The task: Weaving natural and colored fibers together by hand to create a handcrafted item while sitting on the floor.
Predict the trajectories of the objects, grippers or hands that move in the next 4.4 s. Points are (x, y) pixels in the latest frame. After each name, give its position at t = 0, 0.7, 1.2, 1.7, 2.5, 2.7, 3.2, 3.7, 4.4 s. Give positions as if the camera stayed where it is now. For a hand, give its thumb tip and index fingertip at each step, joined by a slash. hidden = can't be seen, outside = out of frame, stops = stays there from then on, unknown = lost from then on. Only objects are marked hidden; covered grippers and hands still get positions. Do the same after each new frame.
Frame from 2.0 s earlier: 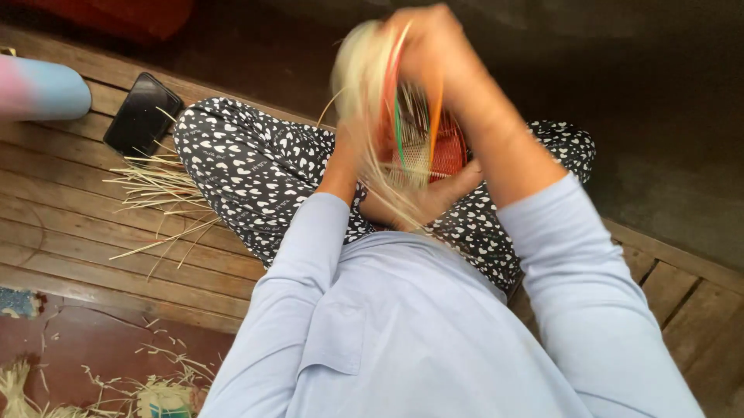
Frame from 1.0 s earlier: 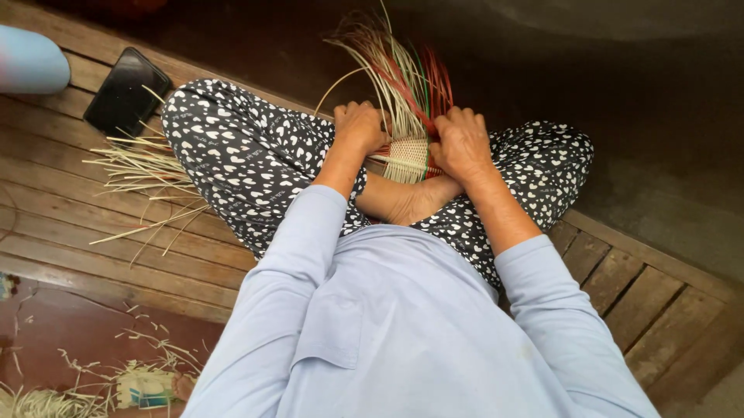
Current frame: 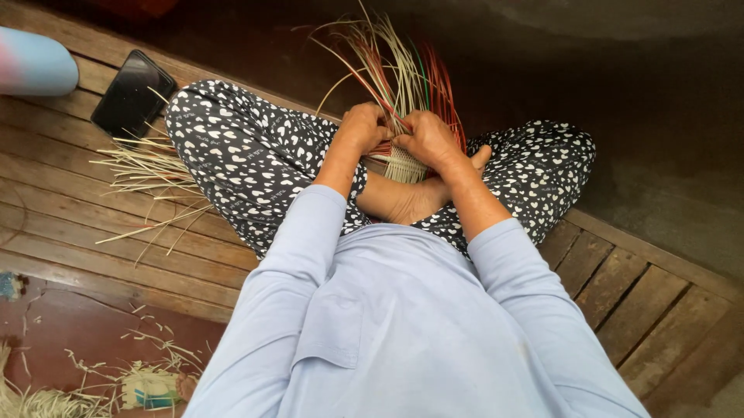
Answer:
right hand: (397, 142)/(403, 138) (398, 135)/(402, 135) (401, 140)/(408, 135) (399, 140)/(412, 137) (399, 125)/(404, 125) (399, 135)/(409, 135) (404, 126)/(410, 128) (405, 148)/(414, 142) (404, 145)/(414, 139)

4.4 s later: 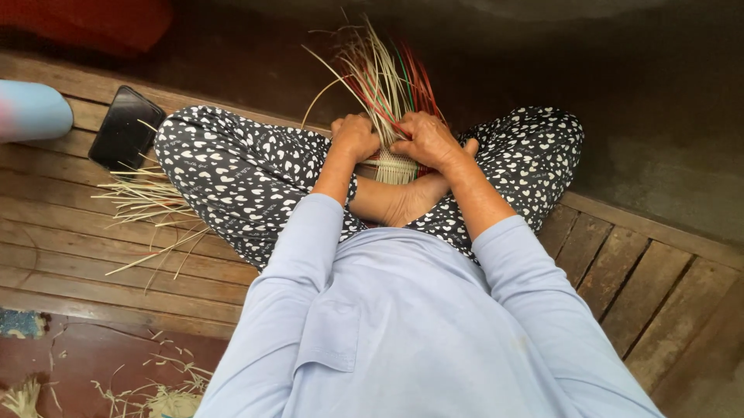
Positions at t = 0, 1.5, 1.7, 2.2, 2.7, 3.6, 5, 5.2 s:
left hand: (378, 135)/(370, 134) (389, 142)/(380, 138) (385, 135)/(381, 129) (375, 135)/(373, 136) (381, 139)/(377, 139) (392, 139)/(385, 138) (388, 137)/(381, 140) (397, 138)/(387, 138)
right hand: (388, 147)/(398, 141) (392, 118)/(401, 121) (398, 132)/(400, 127) (400, 148)/(404, 143) (393, 108)/(396, 109) (399, 119)/(406, 122) (407, 137)/(416, 134) (405, 121)/(418, 123)

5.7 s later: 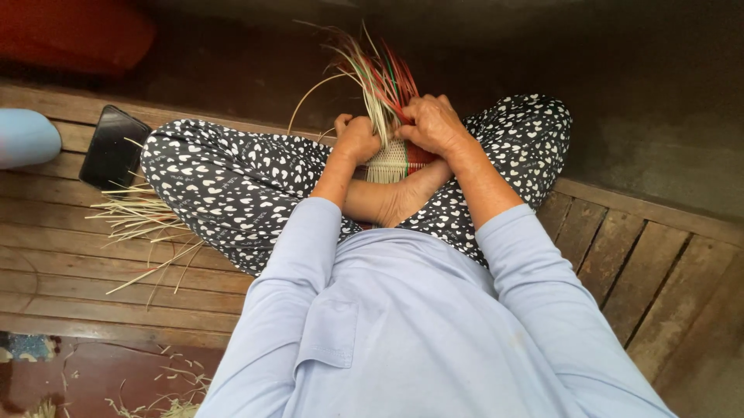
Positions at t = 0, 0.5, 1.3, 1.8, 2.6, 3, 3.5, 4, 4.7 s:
left hand: (382, 134)/(374, 141) (379, 134)/(372, 134) (385, 131)/(374, 134) (388, 131)/(379, 136) (390, 126)/(385, 134) (394, 138)/(381, 137) (390, 125)/(380, 132) (394, 128)/(384, 133) (400, 125)/(386, 131)
right hand: (396, 132)/(407, 129) (394, 134)/(408, 131) (398, 144)/(413, 140) (394, 128)/(405, 129) (393, 133)/(403, 132) (394, 114)/(401, 115) (402, 142)/(407, 136) (401, 124)/(409, 127) (406, 118)/(412, 119)

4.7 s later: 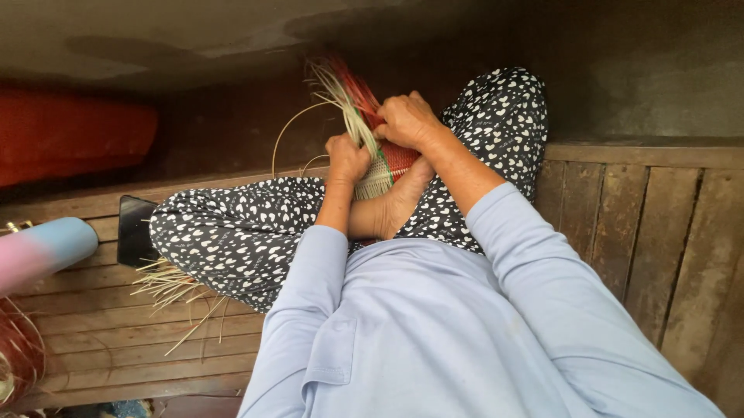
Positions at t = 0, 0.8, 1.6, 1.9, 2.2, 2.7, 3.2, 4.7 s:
left hand: (375, 137)/(365, 145) (373, 138)/(374, 138) (374, 139)/(368, 147) (375, 137)/(369, 143) (383, 141)/(378, 148) (373, 139)/(376, 143) stops
right hand: (375, 130)/(382, 128) (385, 140)/(387, 131) (385, 137)/(389, 131) (383, 146)/(385, 139) (376, 127)/(378, 124) (382, 137)/(382, 133) (378, 125)/(379, 123) (380, 120)/(382, 121)

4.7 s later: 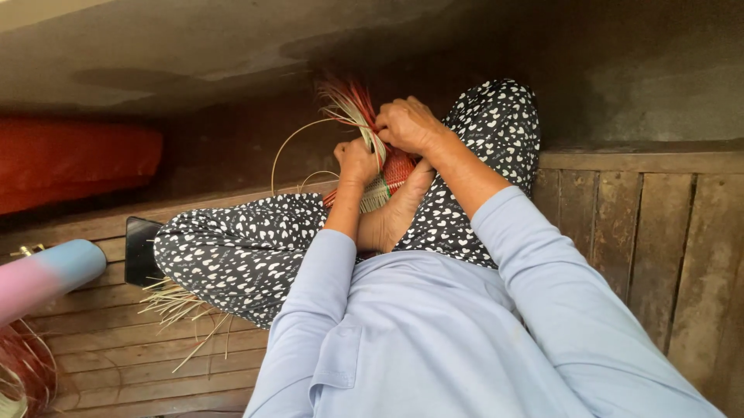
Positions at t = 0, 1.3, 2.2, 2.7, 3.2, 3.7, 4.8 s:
partly woven piece of natural, red and green fibers: (382, 176) (381, 175) (379, 175) (379, 174) (376, 175) (354, 181) (355, 178)
left hand: (385, 149)/(378, 154) (382, 141)/(372, 154) (386, 143)/(384, 148) (379, 139)/(376, 143) (378, 138)/(374, 146) (341, 119)/(323, 120) (359, 88)/(330, 63)
right hand: (375, 133)/(378, 134) (384, 134)/(390, 135) (378, 130)/(377, 130) (386, 137)/(381, 134) (382, 138)/(381, 138) (341, 160)/(354, 128) (390, 191)/(378, 184)

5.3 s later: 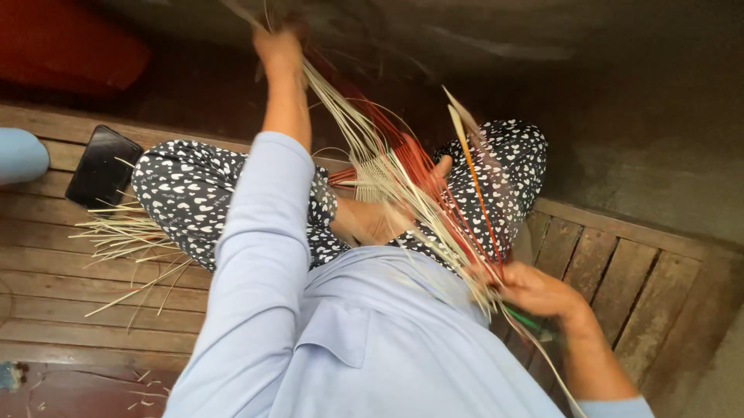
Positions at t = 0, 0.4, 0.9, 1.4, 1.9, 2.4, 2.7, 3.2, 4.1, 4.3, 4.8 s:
left hand: (299, 26)/(288, 8) outside (307, 103)/(280, 96) (362, 158)/(350, 158) (396, 128)/(384, 126) outside (372, 115)/(367, 88) (428, 177)/(432, 168) (423, 122)/(404, 128) (429, 113)/(398, 122) (420, 131)/(405, 133)
right hand: (485, 293)/(466, 290) (515, 369)/(510, 385) (458, 150)/(453, 137) (397, 145)/(396, 122) (401, 130)/(404, 111) (413, 146)/(406, 139) (435, 109)/(432, 111) (426, 133)/(428, 128) (416, 124)/(414, 130) (413, 135)/(408, 133) (411, 141)/(404, 135)

